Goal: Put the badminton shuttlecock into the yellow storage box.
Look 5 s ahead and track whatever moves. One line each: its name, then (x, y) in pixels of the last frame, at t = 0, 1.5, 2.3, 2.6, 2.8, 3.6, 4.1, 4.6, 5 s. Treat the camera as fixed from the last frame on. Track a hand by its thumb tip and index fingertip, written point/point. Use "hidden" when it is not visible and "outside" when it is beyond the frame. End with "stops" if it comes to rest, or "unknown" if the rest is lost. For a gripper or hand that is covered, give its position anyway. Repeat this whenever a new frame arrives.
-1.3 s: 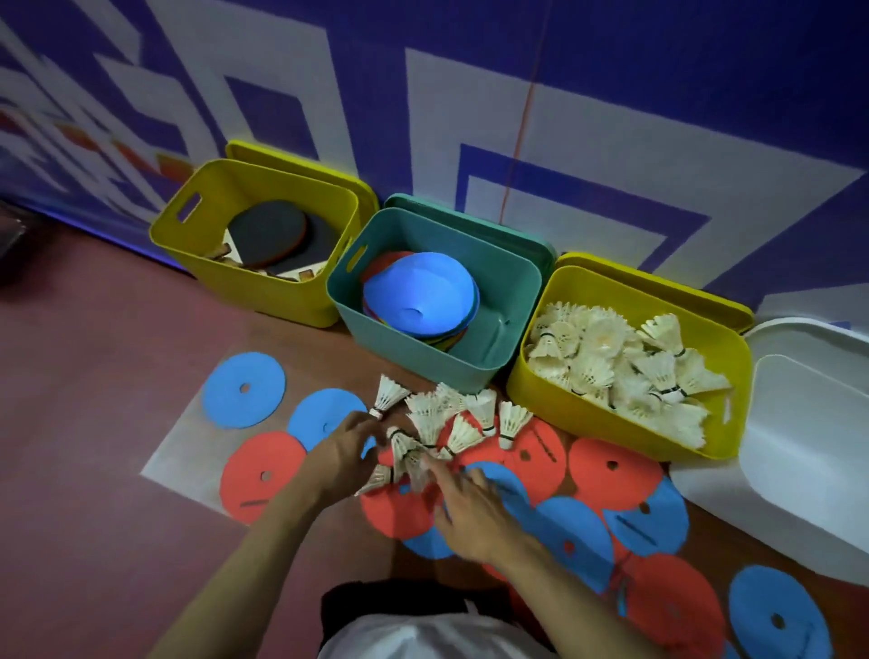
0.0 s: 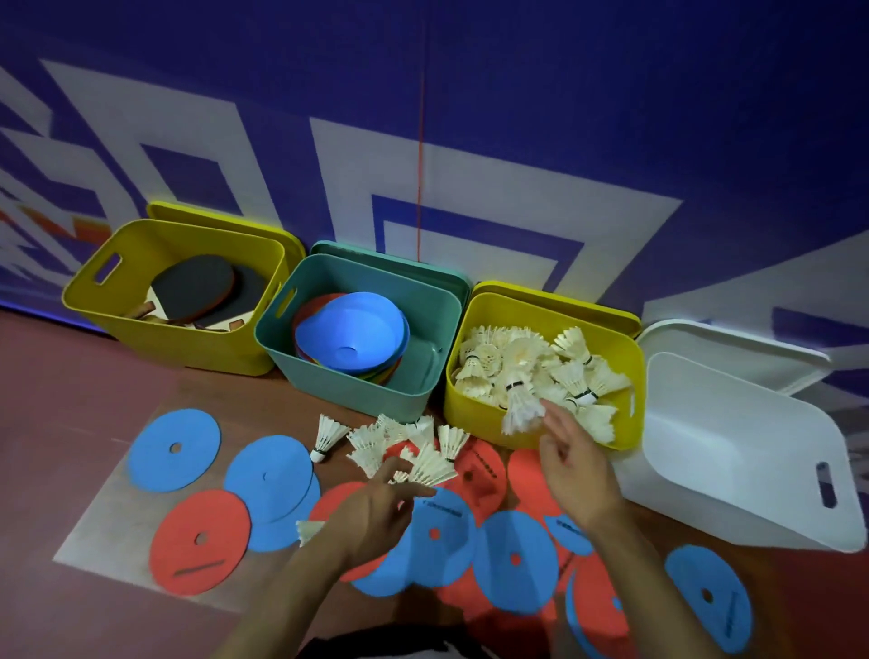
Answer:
white shuttlecock: (521, 406) (488, 322) stops
white shuttlecock: (452, 442) (452, 442) (472, 440) (481, 440) (522, 401) hidden hidden hidden hidden
white shuttlecock: (429, 469) (429, 469) (412, 468) (425, 463) (445, 445) (498, 359) (564, 357) (612, 355) (612, 355)
left hand: (408, 501)/(431, 491) (397, 455)/(411, 447) (404, 502)/(411, 485) (420, 507)/(430, 480) (450, 491)/(458, 463) (494, 408)/(513, 381) unknown
right hand: (544, 438)/(539, 400) (480, 469)/(462, 464) unknown

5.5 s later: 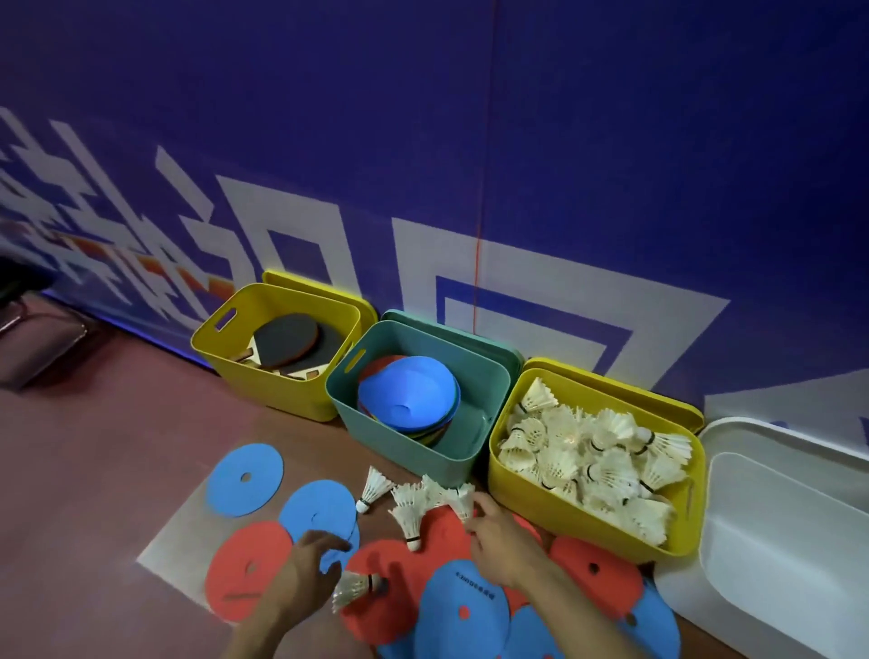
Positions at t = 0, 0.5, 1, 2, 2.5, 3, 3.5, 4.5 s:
white shuttlecock: (356, 587) (362, 575) (451, 522) hidden hidden hidden hidden hidden
white shuttlecock: (462, 501) (479, 511) (549, 505) hidden hidden hidden hidden hidden
white shuttlecock: (373, 488) (373, 488) (373, 488) (373, 488) (373, 488) (373, 488) (380, 492) (474, 451)
white shuttlecock: (409, 520) (409, 520) (409, 520) (409, 520) (409, 520) (409, 520) (432, 521) (553, 441)
left hand: (332, 568)/(349, 551) (338, 565)/(353, 559) (432, 516)/(447, 528) (592, 461)/(601, 450) (357, 540)/(374, 530) (326, 528)/(341, 513) (375, 514)/(374, 525) (464, 493)/(479, 477)
right hand: (475, 536)/(468, 536) (468, 535)/(462, 517) (568, 510)/(548, 501) (711, 546)/(684, 525) (531, 529)/(509, 523) (408, 534)/(395, 532) (428, 530)/(413, 535) (567, 459)/(549, 453)

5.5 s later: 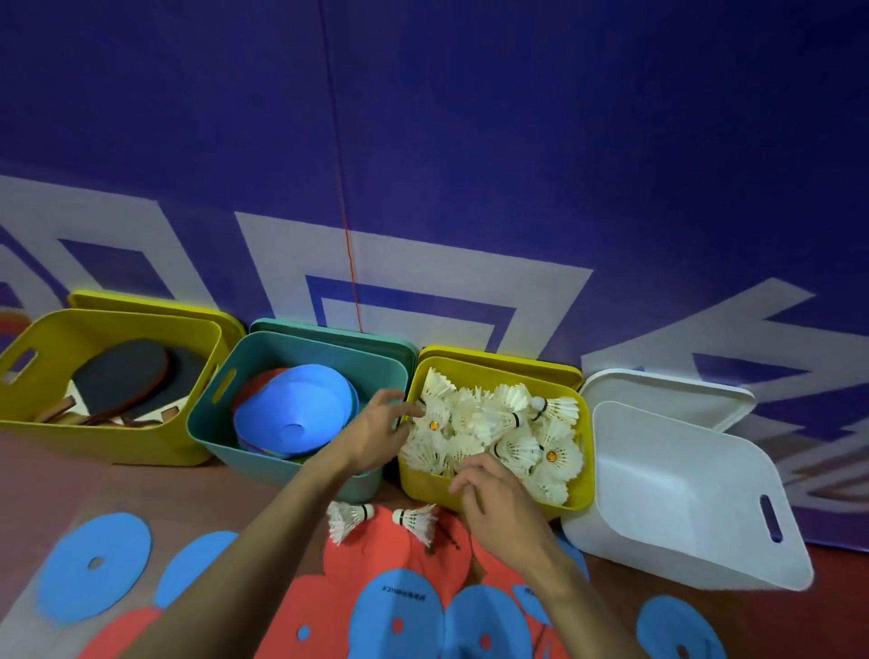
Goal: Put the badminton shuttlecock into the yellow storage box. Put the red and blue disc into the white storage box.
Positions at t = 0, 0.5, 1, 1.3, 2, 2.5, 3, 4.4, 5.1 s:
white shuttlecock: (349, 518) (349, 518) (352, 514) (357, 499) (395, 452) (485, 394) hidden hidden hidden
white shuttlecock: (415, 522) (415, 522) (411, 511) (424, 479) hidden hidden hidden hidden hidden
left hand: (406, 421)/(422, 413) (317, 564)/(332, 533) (355, 547)/(359, 541) (353, 534)/(368, 504) (399, 499)/(418, 472) (492, 419)/(498, 401) (481, 418)/(474, 383) (509, 625)/(519, 604) outside
right hand: (468, 482)/(453, 491) (410, 564)/(394, 536) (406, 539)/(398, 521) (428, 516)/(416, 494) (498, 491)/(477, 477) (594, 586)/(577, 574) (605, 564)/(588, 542) outside/(651, 641) outside

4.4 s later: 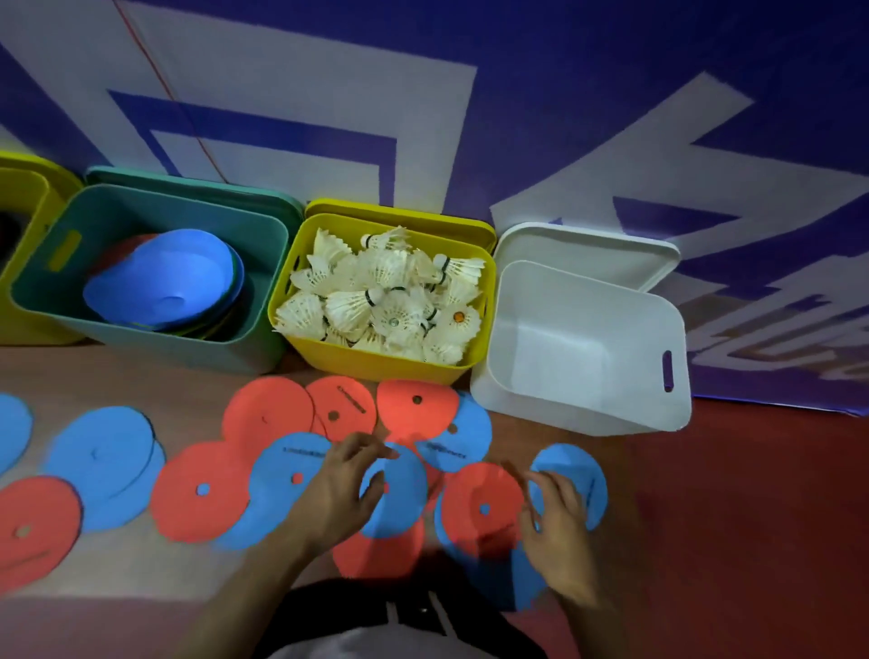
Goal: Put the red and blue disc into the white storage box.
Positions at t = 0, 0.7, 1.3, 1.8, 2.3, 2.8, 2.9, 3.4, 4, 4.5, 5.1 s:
flat blue disc: (570, 482) (570, 482) (581, 488) (758, 476) (730, 406) (829, 398) (829, 398) (829, 398) (829, 398) (829, 398) hidden
flat red disc: (483, 510) (483, 510) (489, 507) (516, 421) (502, 347) (531, 296) (530, 318) (512, 369) stops
flat blue disc: (492, 560) (492, 560) (492, 560) (492, 560) (492, 560) (492, 560) (492, 560) (492, 560) (500, 514) (499, 500) (470, 364)
flat blue disc: (513, 584) (513, 584) (513, 584) (513, 584) (513, 584) (513, 584) (513, 584) (513, 584) (514, 581) (532, 567) (601, 358)
left hand: (380, 473)/(395, 455) (504, 524)/(463, 502) (472, 521)/(480, 495) (520, 439)/(540, 426) (524, 357)/(537, 343) (557, 306)/(556, 287) (555, 325)/(550, 304) (446, 510)/(458, 489) (489, 545)/(477, 528) (488, 523)/(506, 514) (503, 403)/(515, 378)
right hand: (528, 509)/(527, 479) (575, 507)/(563, 497) (573, 505)/(563, 497) (655, 435)/(642, 421) (610, 382)/(597, 363) (624, 366)/(609, 349) (628, 370)/(615, 351) (556, 499)/(538, 494) (533, 553)/(525, 563) (547, 515)/(537, 527) (641, 383)/(631, 362)

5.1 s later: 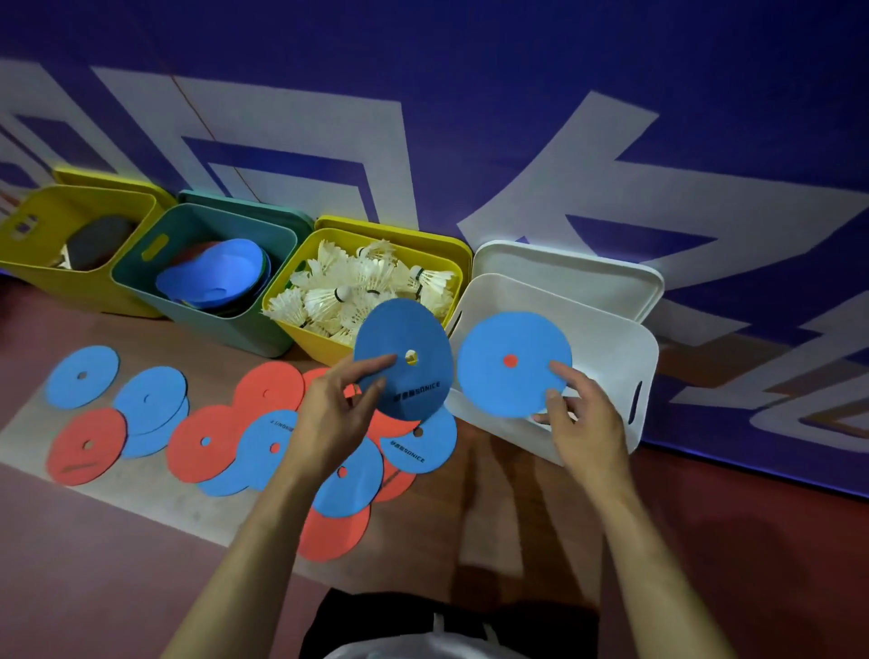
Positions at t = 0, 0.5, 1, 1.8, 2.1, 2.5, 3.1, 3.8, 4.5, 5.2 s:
flat blue disc: (405, 359) (528, 351) (525, 383) (525, 383) (525, 383) (525, 383) hidden hidden hidden hidden
flat blue disc: (422, 438) (422, 438) (422, 438) (422, 438) (416, 439) (402, 443) (497, 348) (536, 397) stops
flat red disc: (391, 423) (391, 423) (391, 423) (391, 423) (391, 423) (382, 406) (357, 365) (520, 347) (502, 372) (502, 372)
left hand: (379, 379)/(394, 358) (504, 356)/(517, 339) (489, 375)/(508, 364) (303, 470)/(315, 449) (331, 410)/(349, 407) (346, 407)/(362, 402) (324, 362)/(333, 364) (504, 330)/(512, 336) (391, 357)/(405, 354) (320, 497)/(330, 461)
right hand: (549, 392)/(543, 369) (539, 482)/(519, 474) (554, 490)/(534, 473) (428, 443)/(426, 435) (433, 443)/(430, 436) (418, 451)/(412, 444) (530, 358)/(510, 348) (578, 405)/(575, 395) (472, 451)/(460, 439) (386, 461)/(386, 459)

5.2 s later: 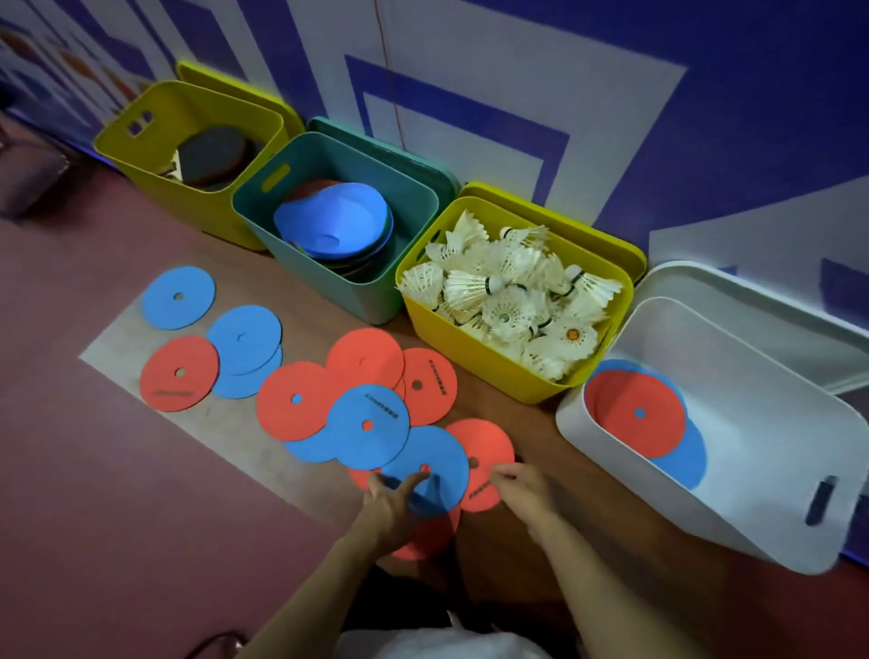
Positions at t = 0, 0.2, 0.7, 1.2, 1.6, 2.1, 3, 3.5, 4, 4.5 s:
flat red disc: (479, 463) (493, 463) (524, 483) (627, 420) (700, 423) (716, 457) stops
flat blue disc: (426, 469) (425, 470) (439, 464) (496, 405) (654, 374) (716, 405) (667, 431) stops
flat red disc: (426, 533) (426, 533) (426, 533) (426, 533) (426, 533) (426, 533) (426, 533) (426, 533) (452, 499) (515, 510)
flat red disc: (363, 477) (363, 477) (363, 477) (363, 477) (363, 477) (363, 477) (363, 477) (363, 477) (404, 451) (424, 449)
flat blue disc: (368, 425) (368, 425) (368, 425) (368, 425) (368, 425) (368, 425) (368, 425) (368, 425) (368, 425) (384, 419)
left hand: (419, 500)/(432, 462) (428, 491)/(431, 466) (454, 507)/(438, 477) (520, 466)/(515, 415) (679, 406)/(683, 371) (722, 419)/(756, 413) (392, 477)/(401, 463) (383, 478)/(389, 463) (412, 455)/(398, 467) (408, 474)/(405, 456)
right hand: (493, 478)/(489, 474) (514, 476)/(504, 469) (548, 502)/(534, 489) (665, 470)/(657, 435) (712, 452)/(702, 434) (749, 476)/(734, 480) (593, 454)/(573, 446) (426, 500)/(414, 501) (480, 493)/(467, 488) (550, 516)/(532, 504)

